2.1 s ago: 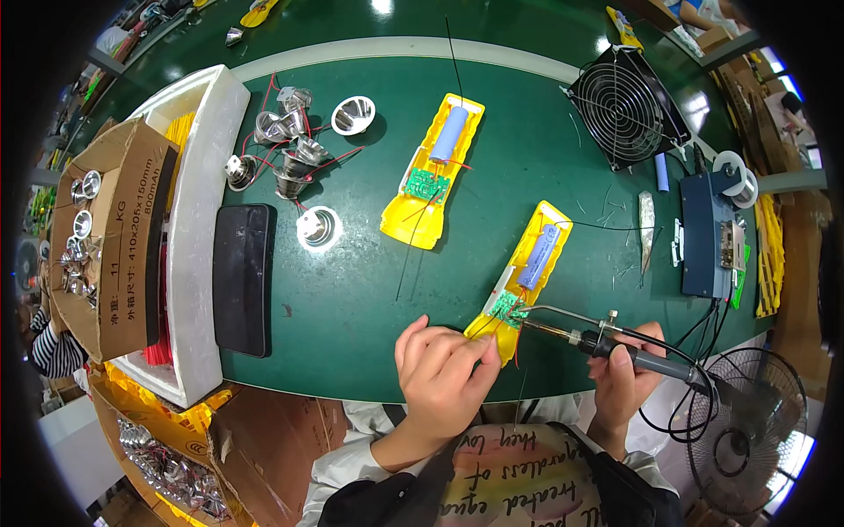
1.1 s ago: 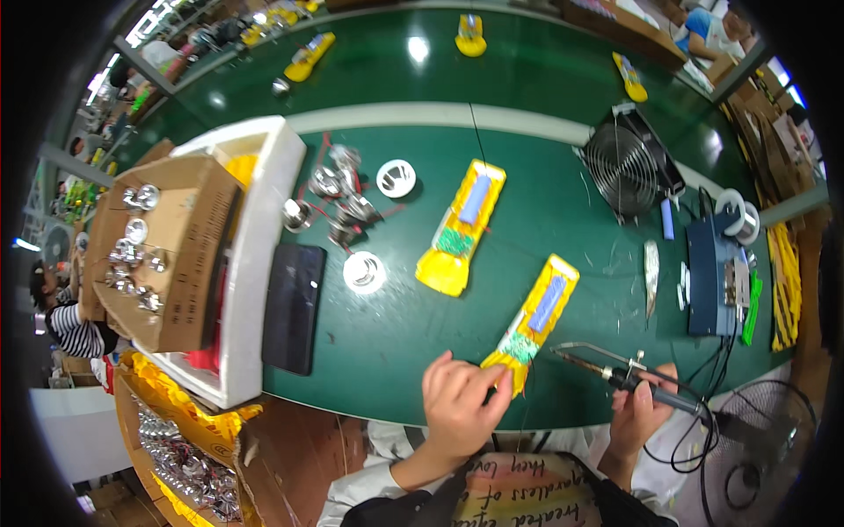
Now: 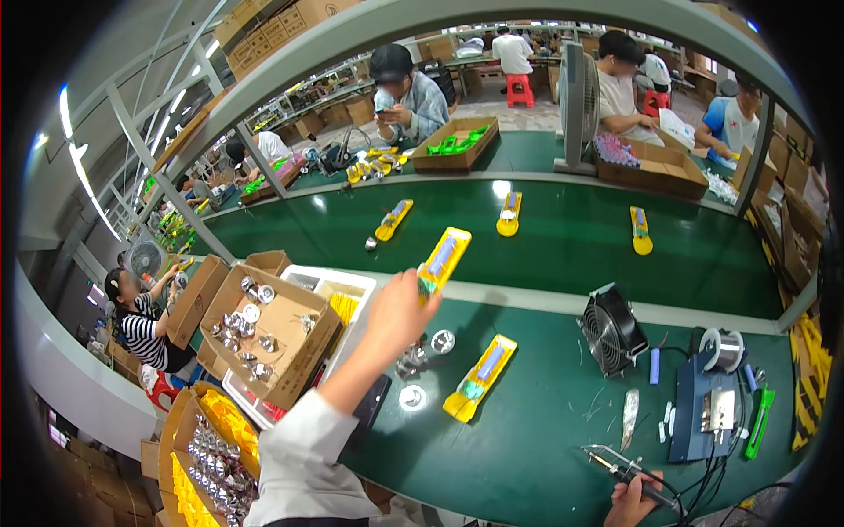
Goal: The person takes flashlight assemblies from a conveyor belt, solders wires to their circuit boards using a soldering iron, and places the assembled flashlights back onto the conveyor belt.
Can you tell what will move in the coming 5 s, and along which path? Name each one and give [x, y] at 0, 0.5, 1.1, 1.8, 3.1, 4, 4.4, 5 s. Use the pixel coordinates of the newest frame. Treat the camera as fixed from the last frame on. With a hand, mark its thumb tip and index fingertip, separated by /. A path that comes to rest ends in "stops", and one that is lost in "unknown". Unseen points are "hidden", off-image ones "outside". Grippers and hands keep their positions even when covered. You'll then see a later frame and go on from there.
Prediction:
soldering iron: [633, 481] [634, 471] [646, 478] [659, 486] [633, 499] [618, 447] stops
yellow flashlight assembly: [440, 263] [458, 212] [429, 231] stops
yellow flashlight assembly: [509, 213] [509, 213] [509, 212] [536, 394] [517, 442] stops
silver reflector with wires: [413, 397] [413, 397] [413, 397] [413, 397] hidden [411, 443] [405, 441] [407, 451]
left hand: [437, 299]/[416, 285] [466, 227]/[454, 223] [509, 226]/[502, 224] [516, 432]/[506, 422] [429, 426]/[424, 426] [421, 455]/[425, 435] [420, 447]/[423, 434] [424, 448]/[421, 445]
right hand: [636, 477]/[636, 475] [641, 471]/[639, 473] [658, 464]/[652, 470] [665, 488]/[664, 488] [640, 496]/[642, 494] [620, 443]/[624, 443] stops

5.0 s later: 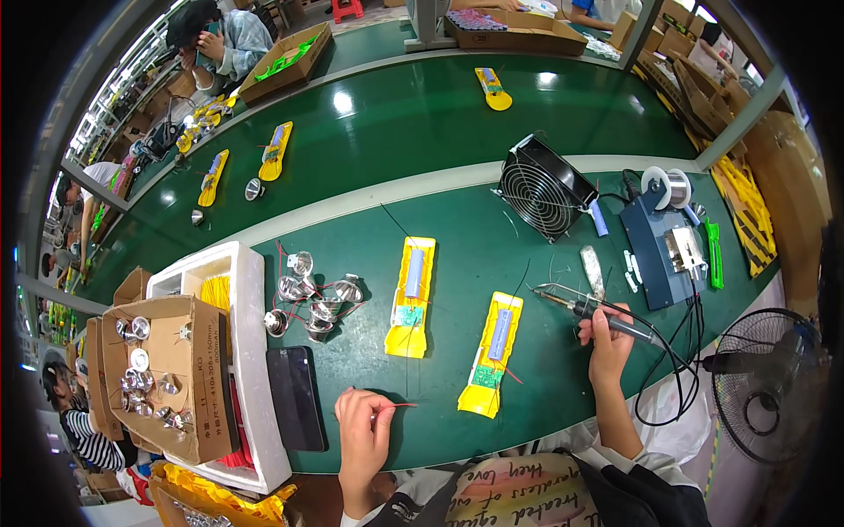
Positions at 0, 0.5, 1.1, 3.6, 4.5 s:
soldering iron: [596, 315] [608, 318] [645, 318] [571, 407] [637, 372]
silver reflector with wires: [376, 423] [384, 432] [434, 428] [453, 422] [459, 419]
left hand: [391, 407]/[386, 407] [401, 412]/[397, 413] [451, 406]/[447, 408] [466, 401]/[460, 409] [466, 400]/[463, 398]
right hand: [599, 311]/[603, 308] [612, 311]/[612, 310] [649, 313]/[649, 310] [559, 405]/[574, 396] [642, 367]/[644, 360]

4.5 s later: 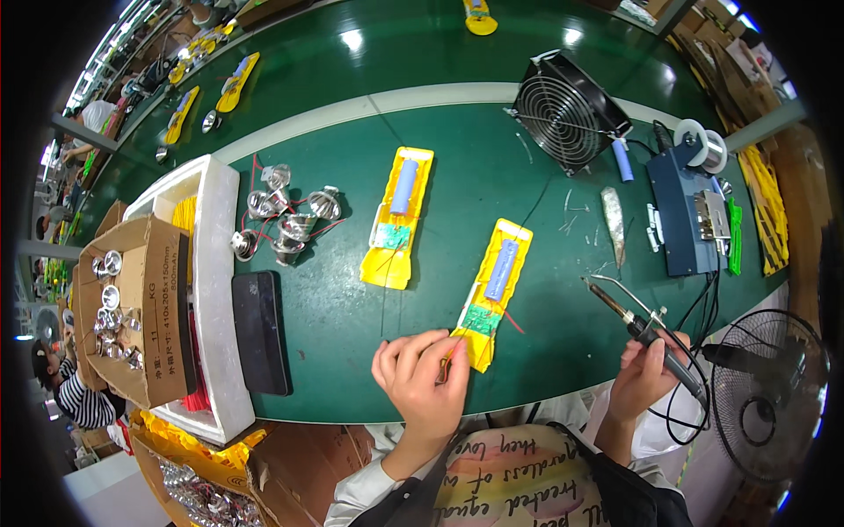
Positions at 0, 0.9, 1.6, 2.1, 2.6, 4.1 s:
soldering iron: [653, 343] [647, 291] [649, 292] [674, 310] [684, 360] [585, 382]
left hand: [454, 347]/[450, 344] [463, 374]/[465, 366] [465, 365]/[462, 359] stops
right hand: [660, 338]/[661, 331] [649, 283]/[651, 284] [651, 287]/[653, 286] [675, 302]/[675, 302] [692, 357]/[691, 353] [578, 385]/[594, 371]

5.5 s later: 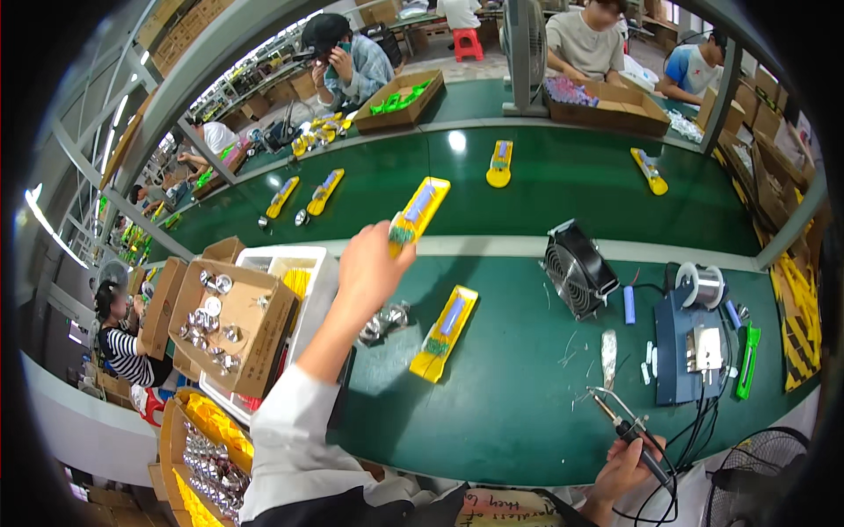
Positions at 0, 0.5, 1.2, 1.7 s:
soldering iron: [636, 441] [640, 447] [641, 422] [644, 425]
yellow flashlight assembly: [415, 217] [439, 165] [417, 177] [417, 177]
yellow flashlight assembly: [500, 162] [500, 162] [486, 173] [484, 251]
left hand: [415, 260]/[398, 249] [441, 178]/[429, 173] [497, 196]/[486, 189] [485, 295]/[479, 282]

